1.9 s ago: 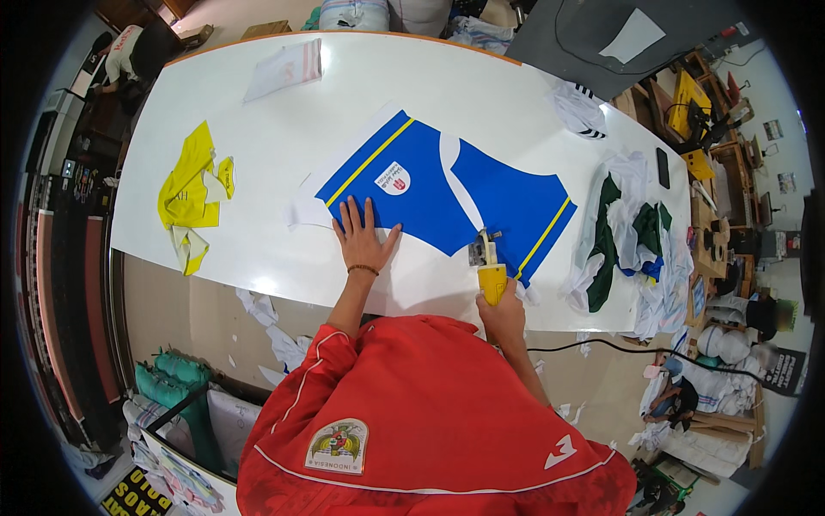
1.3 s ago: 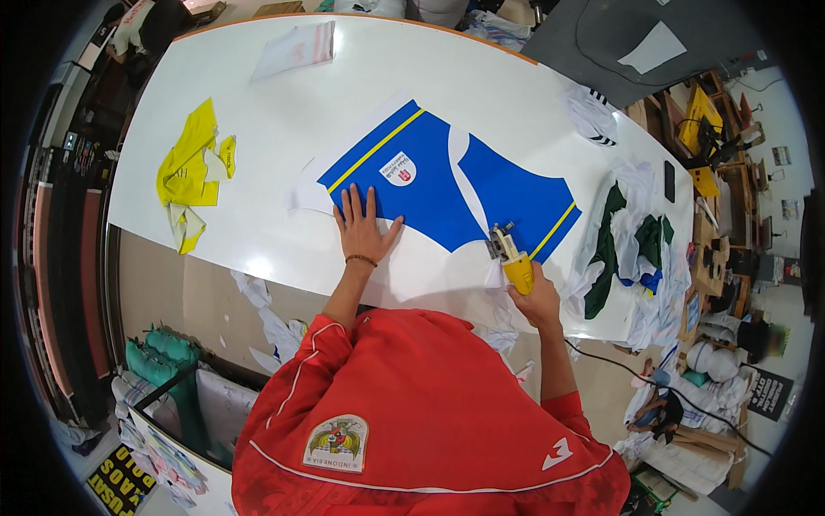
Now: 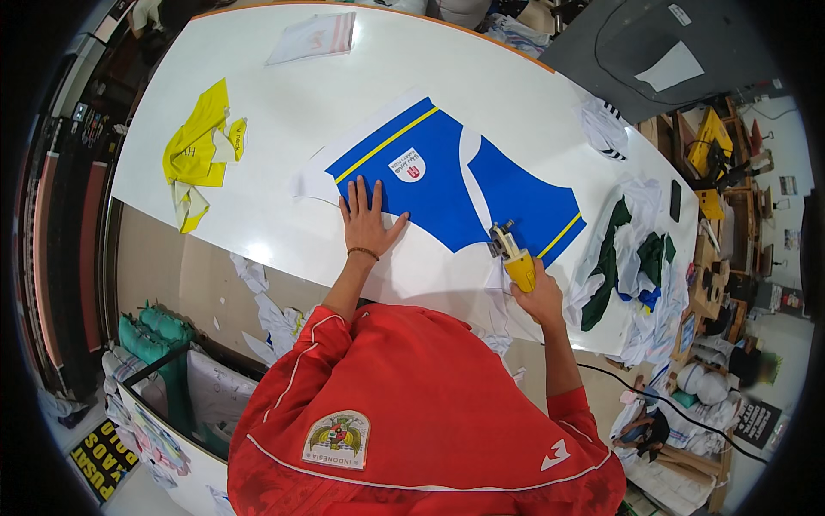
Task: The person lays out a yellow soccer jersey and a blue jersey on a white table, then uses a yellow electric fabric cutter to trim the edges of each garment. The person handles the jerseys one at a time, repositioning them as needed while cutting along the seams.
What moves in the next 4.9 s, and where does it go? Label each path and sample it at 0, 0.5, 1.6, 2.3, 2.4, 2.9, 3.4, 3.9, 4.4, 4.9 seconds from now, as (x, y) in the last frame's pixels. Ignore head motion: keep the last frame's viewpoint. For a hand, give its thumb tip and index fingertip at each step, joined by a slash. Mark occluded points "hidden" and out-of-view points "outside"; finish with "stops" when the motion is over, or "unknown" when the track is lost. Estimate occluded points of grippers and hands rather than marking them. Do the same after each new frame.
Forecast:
yellow electric fabric cutter: (513, 259) (507, 244) (488, 193) (481, 147) (485, 140) (546, 195) (542, 275) (483, 284) (480, 286) (481, 270)
blue jersey panel with white logo: (412, 174) (412, 174) (412, 174) (412, 174) (412, 174) (393, 183) (449, 189) (388, 188) (383, 195) (381, 197)
blue jersey panel with yellow stripe, no logo: (527, 208) (527, 208) (527, 208) (527, 208) (527, 208) (540, 239) (550, 245) stops
left hand: (406, 216)/(376, 180) (406, 214)/(377, 181) (409, 217)/(379, 183) (410, 219)/(380, 183) (410, 218)/(380, 183) (394, 164)/(369, 134) (455, 222)/(456, 181) (394, 232)/(391, 193) (396, 267)/(397, 236) (399, 267)/(398, 239)
right hand: (514, 285)/(532, 259) (508, 272)/(525, 247) (482, 221)/(506, 202) (466, 167)/(496, 162) (468, 157)/(498, 156) (534, 209)/(547, 203) (528, 294)/(541, 281) (477, 311)/(495, 291) (473, 312)/(496, 292) (473, 296)/(495, 279)

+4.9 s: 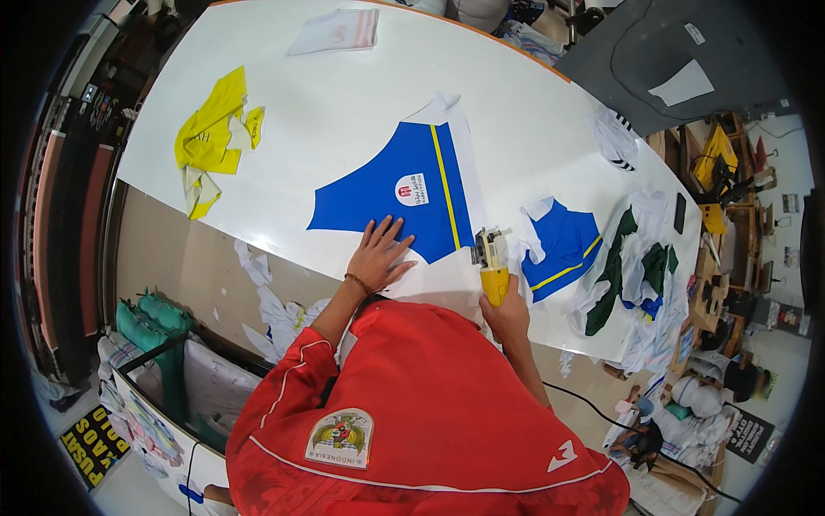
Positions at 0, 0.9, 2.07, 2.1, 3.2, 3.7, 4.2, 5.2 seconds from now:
yellow electric fabric cutter: (492, 271) (487, 202) (484, 186) (484, 194) (459, 174) (461, 173) (450, 167) (422, 153)
blue jersey panel with white logo: (398, 193) (398, 193) (364, 208) (356, 211) (338, 208) stops
left hand: (412, 264)/(412, 237) (410, 254)/(402, 224) (351, 234)/(321, 184) (340, 234)/(311, 185) (388, 223)/(358, 191) (388, 223)/(351, 191) unknown
right hand: (484, 296)/(506, 281) (478, 227)/(501, 210) (479, 209)/(497, 184) (481, 220)/(499, 194) (476, 193)/(479, 168) (477, 192)/(479, 167) (467, 184)/(468, 159) (436, 174)/(445, 149)

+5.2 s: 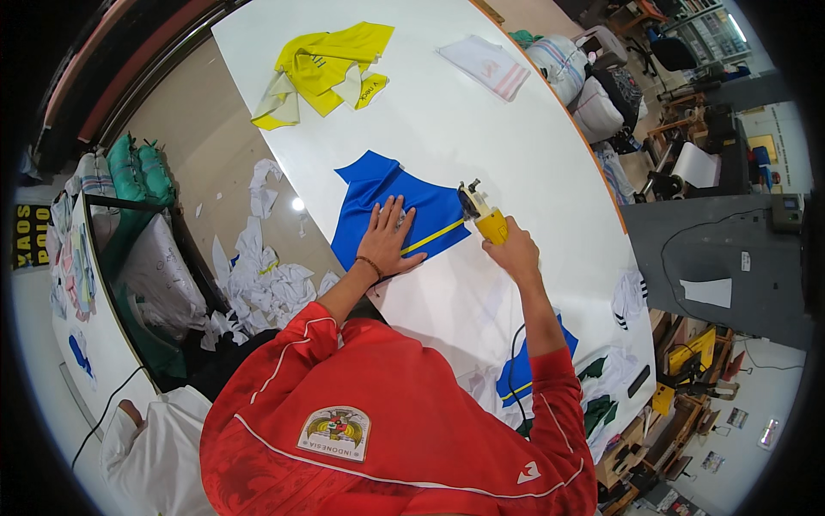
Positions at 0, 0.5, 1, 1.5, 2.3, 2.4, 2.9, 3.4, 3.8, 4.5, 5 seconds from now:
yellow electric fabric cutter: (487, 218) (488, 205) (537, 344) (529, 412) (505, 428) (498, 429) (509, 407) (519, 393) (510, 416) (510, 404) (503, 403)
blue jersey panel with white logo: (392, 210) (389, 208) (385, 114) (399, 113) stops
blue jersey panel with yellow stripe, no logo: (520, 369) (520, 369) (520, 369) (520, 369) (552, 322) (557, 272) (536, 267) (420, 247) (497, 296) (441, 308) (483, 306)
left hand: (423, 255)/(410, 208) (414, 234)/(401, 196) (447, 148)/(433, 110) (417, 300)/(418, 296) (517, 278)/(538, 258) (530, 239)/(542, 211) (436, 299)/(459, 293) (499, 271)/(495, 227) (502, 346)/(523, 325) (542, 234)/(534, 226) (513, 268)/(518, 244)
right hand: (487, 243)/(505, 227) (482, 230)/(500, 219) (517, 355)/(529, 350) (514, 412)/(519, 412) (491, 430)/(496, 430) (484, 432)/(489, 433) (493, 412)/(499, 411) (502, 400)/(508, 398) (494, 418)/(498, 419) (495, 406)/(500, 406) (488, 409)/(492, 408)

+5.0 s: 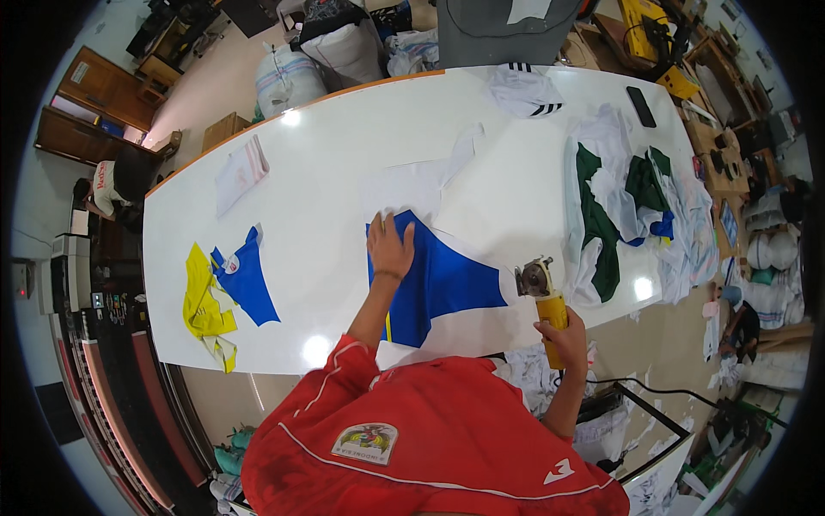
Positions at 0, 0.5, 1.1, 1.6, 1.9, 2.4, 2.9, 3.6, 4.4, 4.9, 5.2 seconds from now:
yellow electric fabric cutter: (548, 304) (541, 316) (538, 346) (536, 350) (531, 353) (531, 334) (530, 324) (520, 313) (529, 285) (526, 274) (513, 273)
blue jersey panel with yellow stripe, no logo: (432, 277) (405, 276) (406, 287) (411, 289) stops
left hand: (414, 229)/(394, 211) (378, 285)/(358, 250) (401, 342)/(389, 314) (482, 342)/(481, 306) (433, 337)/(413, 306) (410, 349)/(378, 324) (386, 338)/(356, 316) stops
right hand: (539, 326)/(547, 318) (534, 337)/(547, 329) (532, 370)/(549, 357) (527, 372)/(546, 359) (525, 374)/(546, 359) (529, 358)/(549, 341) (530, 349)/(548, 330) (516, 337)/(537, 324) (533, 309)/(548, 286) (536, 297)/(542, 268) (524, 295)/(529, 265)

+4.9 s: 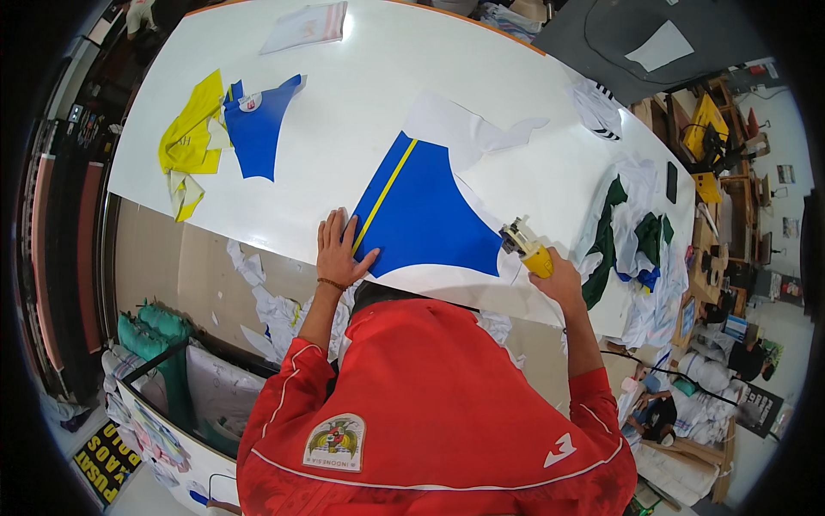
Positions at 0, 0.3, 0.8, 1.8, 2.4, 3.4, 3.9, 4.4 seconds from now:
yellow electric fabric cutter: (531, 252) (521, 244) (504, 223) (473, 161) (488, 163) (447, 140) (432, 123) (492, 181)
blue jersey panel with yellow stripe, no logo: (420, 215) (420, 215) (420, 215) (420, 215) (420, 215) (420, 215) (420, 215) (376, 204)
right hand: (532, 276)/(546, 253) (523, 268)/(538, 245) (505, 251)/(523, 224) (465, 185)/(491, 178) (496, 188)/(506, 162) (461, 164)/(466, 137) (439, 147)/(449, 125) (486, 202)/(491, 195)

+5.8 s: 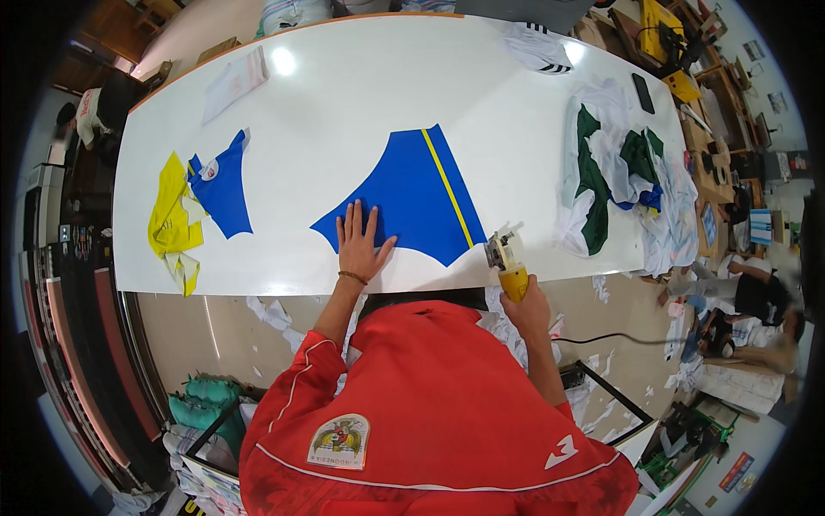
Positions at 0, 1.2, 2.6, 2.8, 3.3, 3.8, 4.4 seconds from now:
yellow electric fabric cutter: (509, 271) (513, 266) (492, 201) (486, 186) (474, 154) (464, 115) (507, 103)
left hand: (394, 237)/(373, 207) (394, 238)/(375, 209) (397, 241)/(378, 213) (396, 238)/(376, 212) (397, 239)/(376, 212) (391, 235)/(368, 209) (483, 233)/(489, 209)
right hand: (503, 294)/(525, 285) (508, 289)/(528, 279) (491, 229)/(512, 218) (485, 212)/(506, 200) (473, 181)/(495, 166) (464, 137)/(483, 127) (505, 116)/(511, 119)

